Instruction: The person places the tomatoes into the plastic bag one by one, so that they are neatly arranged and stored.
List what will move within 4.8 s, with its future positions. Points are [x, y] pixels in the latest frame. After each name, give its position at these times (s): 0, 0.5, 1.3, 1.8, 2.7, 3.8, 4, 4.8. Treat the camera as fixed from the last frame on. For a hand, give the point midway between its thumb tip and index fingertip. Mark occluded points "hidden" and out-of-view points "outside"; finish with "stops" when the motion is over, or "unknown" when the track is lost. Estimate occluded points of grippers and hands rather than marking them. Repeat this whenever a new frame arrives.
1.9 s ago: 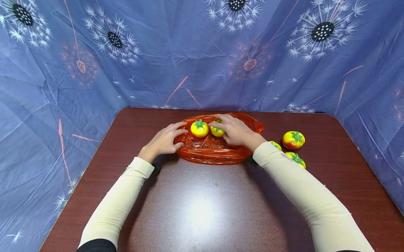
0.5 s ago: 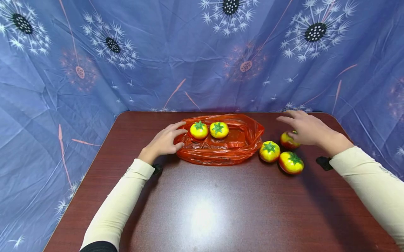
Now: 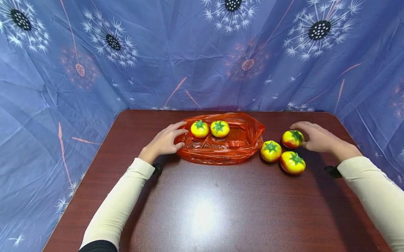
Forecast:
yellow-red tomato: [292, 139] [291, 139] [289, 137] [290, 137] [290, 122] [273, 112] [266, 111] [236, 116]
right hand: [301, 136] [296, 136] [294, 137] [293, 137] [291, 125] [274, 115] [268, 115] [237, 119]

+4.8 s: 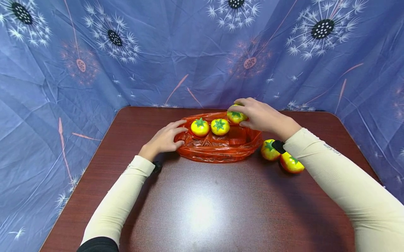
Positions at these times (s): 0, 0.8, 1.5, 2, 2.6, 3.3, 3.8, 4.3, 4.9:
yellow-red tomato: [237, 114] [235, 117] [235, 121] [236, 123] [236, 125] stops
right hand: [238, 118] [236, 119] [237, 125] [237, 126] [237, 127] [237, 129] [237, 129] [236, 128] [259, 133]

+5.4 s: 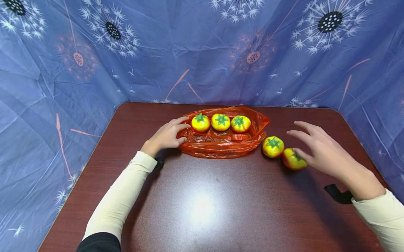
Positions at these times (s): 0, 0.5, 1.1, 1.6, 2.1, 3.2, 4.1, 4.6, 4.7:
yellow-red tomato: [295, 159] [295, 159] [294, 157] [294, 157] [295, 161] [294, 163] [292, 156] [285, 155] [283, 156]
right hand: [295, 143] [308, 156] [299, 156] [298, 156] [296, 159] [298, 163] [295, 157] [287, 159] [285, 159]

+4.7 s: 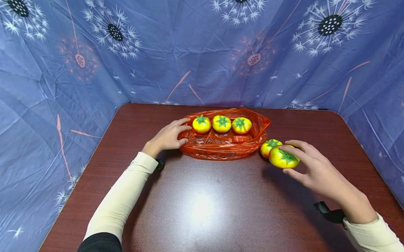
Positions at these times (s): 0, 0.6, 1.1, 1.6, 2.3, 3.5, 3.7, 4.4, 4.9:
yellow-red tomato: [285, 157] [273, 153] [259, 151] [243, 148] [219, 133] [211, 131] [211, 133] [210, 137] [212, 137]
right hand: [286, 160] [273, 158] [258, 156] [245, 154] [220, 137] [212, 134] [211, 136] stops

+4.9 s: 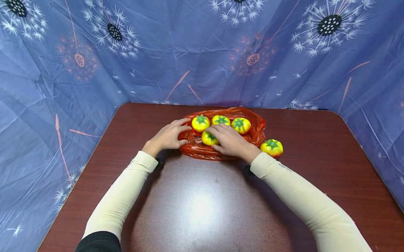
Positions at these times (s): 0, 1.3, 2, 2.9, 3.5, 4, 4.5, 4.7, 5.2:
right hand: [212, 138] [212, 139] [258, 133] [275, 147] [276, 151] stops

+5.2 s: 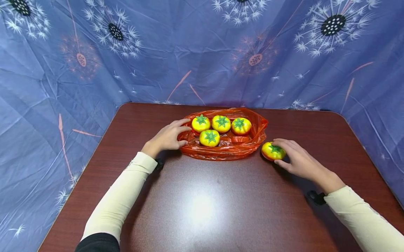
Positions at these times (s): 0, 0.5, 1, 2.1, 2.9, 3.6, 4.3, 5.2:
yellow-red tomato: [273, 151] [278, 148] [284, 141] [285, 106] [256, 109] [233, 122] [230, 133] [229, 138]
right hand: [278, 153] [282, 151] [288, 143] [288, 109] [259, 112] [237, 125] [234, 135] [231, 139]

